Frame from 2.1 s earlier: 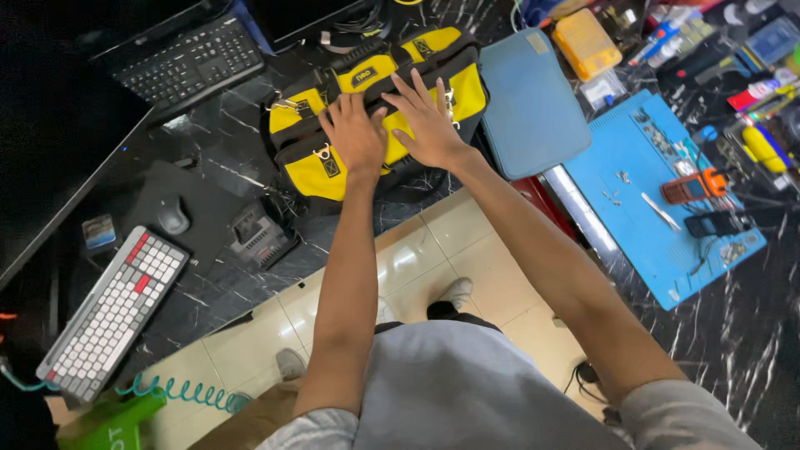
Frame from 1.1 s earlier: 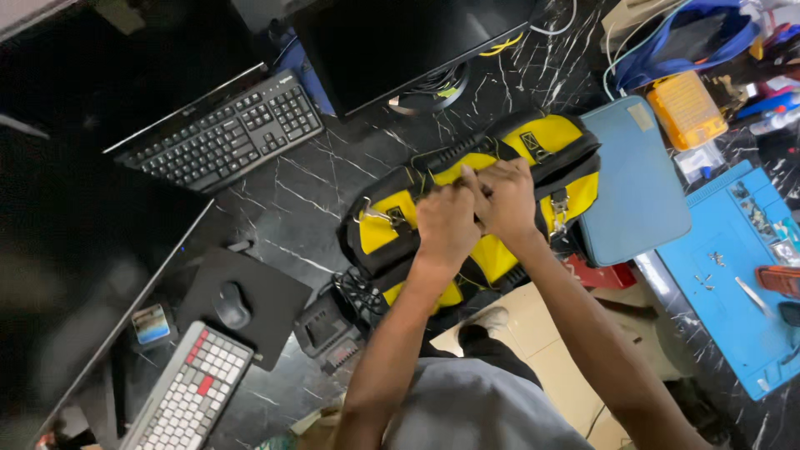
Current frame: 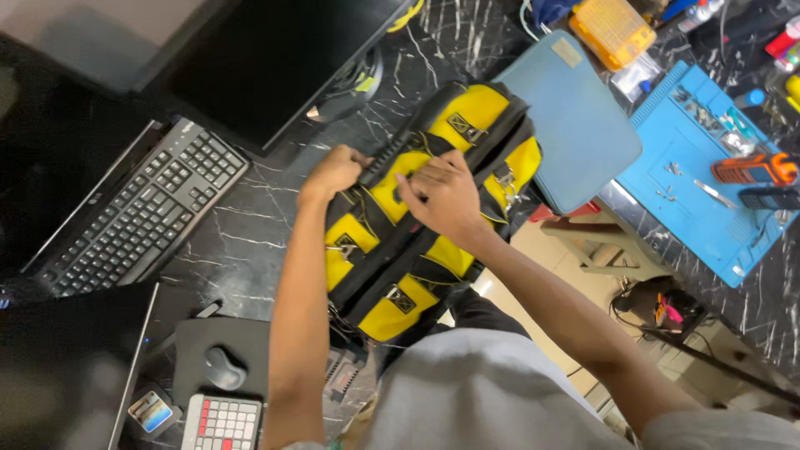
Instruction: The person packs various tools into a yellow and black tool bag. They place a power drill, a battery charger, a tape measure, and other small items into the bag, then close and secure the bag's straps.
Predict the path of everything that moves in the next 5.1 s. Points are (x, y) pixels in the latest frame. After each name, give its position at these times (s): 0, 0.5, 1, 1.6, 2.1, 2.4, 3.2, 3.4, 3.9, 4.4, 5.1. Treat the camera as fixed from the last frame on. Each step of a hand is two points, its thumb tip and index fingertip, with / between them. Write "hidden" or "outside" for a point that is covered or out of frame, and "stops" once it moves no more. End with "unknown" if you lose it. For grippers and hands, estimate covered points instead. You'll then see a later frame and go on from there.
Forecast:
yellow and black tool bag: (422, 212) (425, 210) (430, 229) (432, 230) (428, 223) (429, 216) (425, 226) (424, 220) (425, 213) (424, 207) (425, 214)
left hand: (367, 166)/(371, 169) (398, 155)/(378, 148) (463, 284)/(416, 253) (445, 310)/(437, 318) (330, 311)/(324, 290) (335, 303)/(329, 293) (334, 316)/(337, 303) (324, 313)/(338, 303) (343, 305)/(324, 296) (325, 300)/(323, 288) (330, 295)/(317, 298)
right hand: (397, 177)/(424, 200) (394, 199)/(421, 207) (401, 216)/(424, 210) (401, 228)/(428, 216) (400, 272)/(391, 222) (395, 257)/(393, 216) (332, 327)/(332, 318) (344, 318)/(335, 313) (344, 322)/(345, 317) (338, 323)/(337, 317) (324, 321)/(327, 320)

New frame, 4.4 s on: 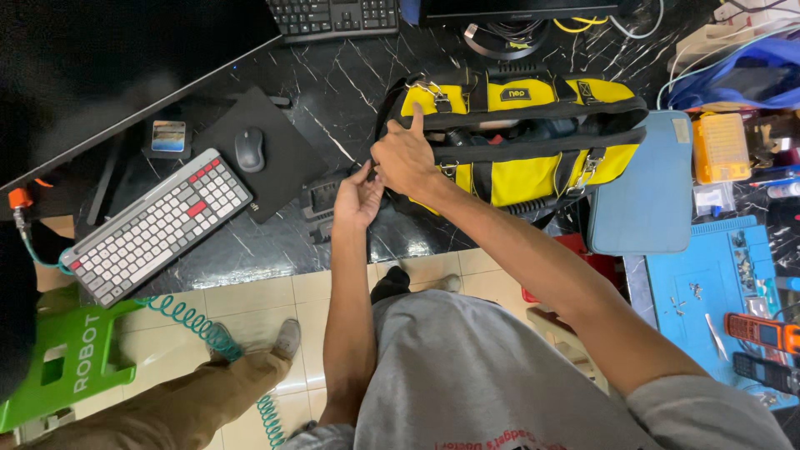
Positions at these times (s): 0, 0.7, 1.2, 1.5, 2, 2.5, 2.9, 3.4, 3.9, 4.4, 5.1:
yellow and black tool bag: (510, 140) (509, 142) (510, 141) (512, 140) (516, 137) (515, 138) (522, 137) (520, 138) (519, 136) (513, 136) (520, 126)
left hand: (371, 163)/(373, 158) (376, 165)/(364, 159) (378, 158)/(366, 151) (395, 168)/(391, 134) (437, 154)/(412, 123) (433, 143)/(415, 131) (432, 141)/(415, 128) (439, 141)/(445, 137) (427, 147)/(439, 139) (487, 165)/(485, 125) (510, 138)/(495, 116)
right hand: (380, 167)/(384, 163) (380, 147)/(382, 148) (402, 129)/(407, 142) (405, 137)/(418, 140) (404, 134)/(427, 133) (437, 127)/(453, 139) (467, 124)/(474, 142) (488, 128)/(502, 145) (507, 129)/(520, 146) (489, 141)/(492, 151) (511, 131)/(521, 154)

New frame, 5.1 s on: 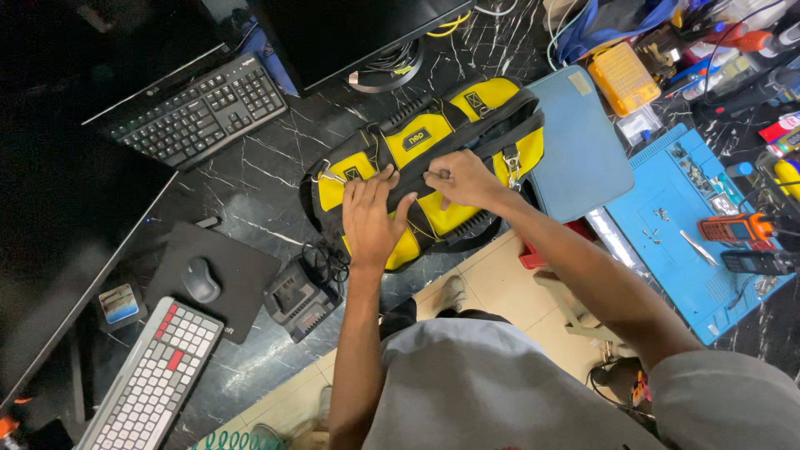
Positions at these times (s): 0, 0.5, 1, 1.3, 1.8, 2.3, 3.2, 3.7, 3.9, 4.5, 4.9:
yellow and black tool bag: (425, 172) (424, 172) (425, 174) (412, 178) (414, 177) (423, 175) (419, 176) (420, 180) (419, 175) (415, 179) (409, 180)
left hand: (420, 191)/(398, 177) (413, 192)/(394, 179) (476, 194)/(436, 125) (460, 180)/(432, 130) (457, 168)/(436, 148) (442, 183)/(419, 150) (429, 184)/(409, 165) (429, 184)/(411, 174) (433, 183)/(413, 174) (424, 189)/(414, 185) (417, 190)/(406, 187)
right hand: (421, 176)/(439, 194) (440, 169)/(446, 183) (498, 179)/(507, 98) (474, 165)/(481, 108) (473, 152)/(479, 124) (456, 182)/(446, 166) (426, 169)/(436, 173) (537, 103)/(549, 112) (535, 100)/(544, 105) (527, 113)/(526, 123) (516, 118)/(517, 123)

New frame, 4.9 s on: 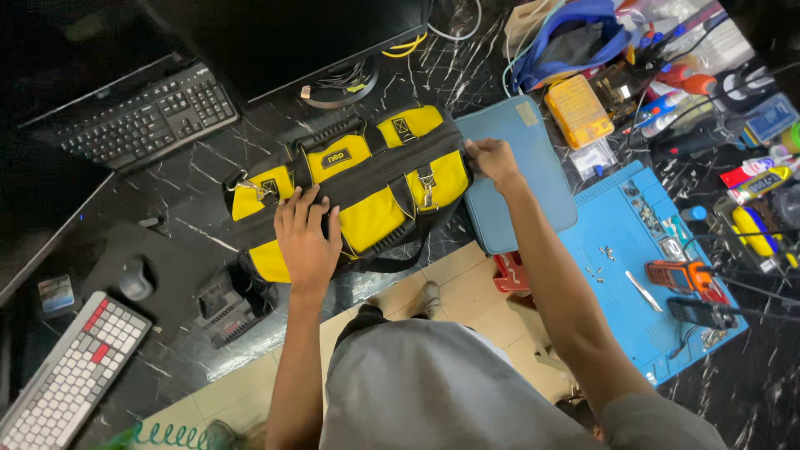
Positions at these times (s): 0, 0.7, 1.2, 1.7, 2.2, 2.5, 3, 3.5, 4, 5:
orange walkie-talkie: (679, 276) (679, 276) (679, 276) (679, 276) (693, 276) (685, 266) (636, 333) (408, 344) (156, 285) (196, 223)
black walkie-talkie: (700, 312) (700, 312) (700, 312) (700, 312) (714, 316) (712, 318) (688, 341) (448, 325) (292, 275) (274, 234)
left hand: (337, 206)/(327, 202) (271, 221)/(233, 218) (406, 244)/(377, 218) (566, 372)/(576, 356) (699, 304)/(685, 258) (702, 285)/(690, 254) (664, 354)/(641, 319) (435, 353)/(398, 330) (177, 274)/(141, 272) (233, 263)/(215, 264)
right hand: (467, 140)/(470, 146) (430, 129)/(438, 122) (454, 209)/(474, 178) (595, 350)/(619, 336) (694, 315)/(753, 307) (698, 319)/(736, 318) (675, 339)/(715, 341) (433, 330)/(454, 312) (273, 275)/(281, 247) (252, 229)/(260, 207)

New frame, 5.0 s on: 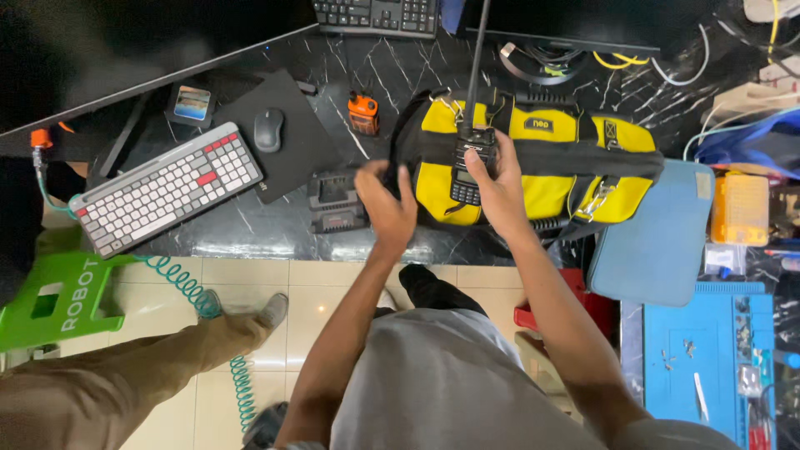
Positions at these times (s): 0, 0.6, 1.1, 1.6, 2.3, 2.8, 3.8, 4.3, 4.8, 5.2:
yellow and black tool bag: (528, 160) (527, 163) (529, 163) (528, 168) (529, 171) (529, 172) (524, 166) (525, 167) (525, 175) (527, 179)
black walkie-talkie: (471, 165) (480, 212) (466, 214) (461, 209) (462, 209) (465, 214) (454, 209) (461, 219) (449, 215) (455, 222)
left hand: (402, 170)/(386, 161) (450, 230)/(450, 224) (443, 225)/(443, 225) (446, 228)/(442, 231) (441, 235)/(444, 234) (439, 207)/(409, 198) (450, 175)/(426, 193) (446, 164)/(420, 194) (445, 169)/(420, 200) (424, 236)/(411, 224)
right hand: (471, 150)/(478, 134) (472, 221)/(493, 191) (465, 231)/(465, 203) (460, 231)/(467, 204) (460, 229)/(466, 210) (462, 231)/(456, 201) (445, 229)/(438, 208) (449, 233)/(448, 206) (443, 232)/(443, 205) (438, 237)/(444, 212)

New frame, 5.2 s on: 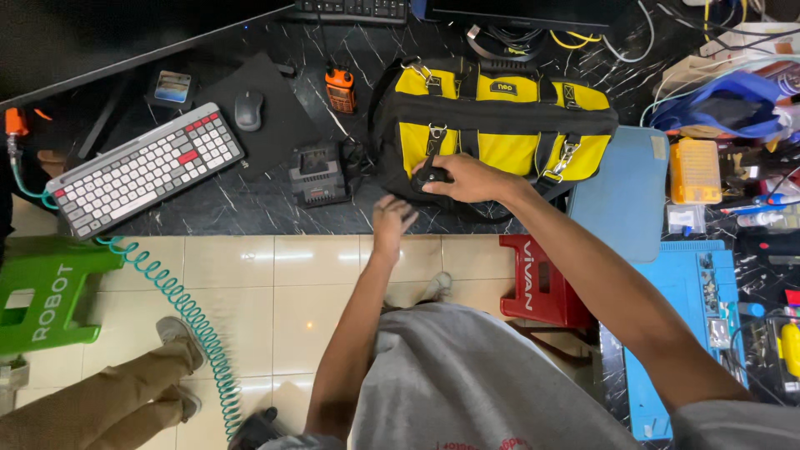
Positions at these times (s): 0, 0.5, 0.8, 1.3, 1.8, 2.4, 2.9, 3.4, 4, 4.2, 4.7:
yellow and black tool bag: (494, 130) (493, 131) (500, 129) (499, 122) (503, 120) (506, 111) (506, 110) (513, 117) (508, 123) stops
orange walkie-talkie: (340, 90) (340, 90) (340, 90) (340, 90) (340, 90) (340, 90) (340, 90) (340, 90) (340, 84) (336, 71) (596, 163)
left hand: (403, 205)/(391, 196) (437, 200)/(418, 199) (440, 203)/(426, 202) (431, 195)/(426, 202) (418, 174)/(425, 203) (416, 182)/(419, 205) (408, 185)/(419, 205) (415, 180)/(419, 205) (362, 85)/(332, 77) (359, 62)/(327, 65) (625, 184)/(577, 146)
right hand: (414, 188)/(419, 170) (430, 198)/(427, 168) (421, 196)/(429, 176) (430, 193)/(427, 167) (434, 191)/(422, 167) (425, 180)/(425, 159) (432, 198)/(422, 165) (420, 191)/(425, 167) (453, 194)/(470, 170) (479, 185)/(500, 163) (614, 193)/(567, 159)

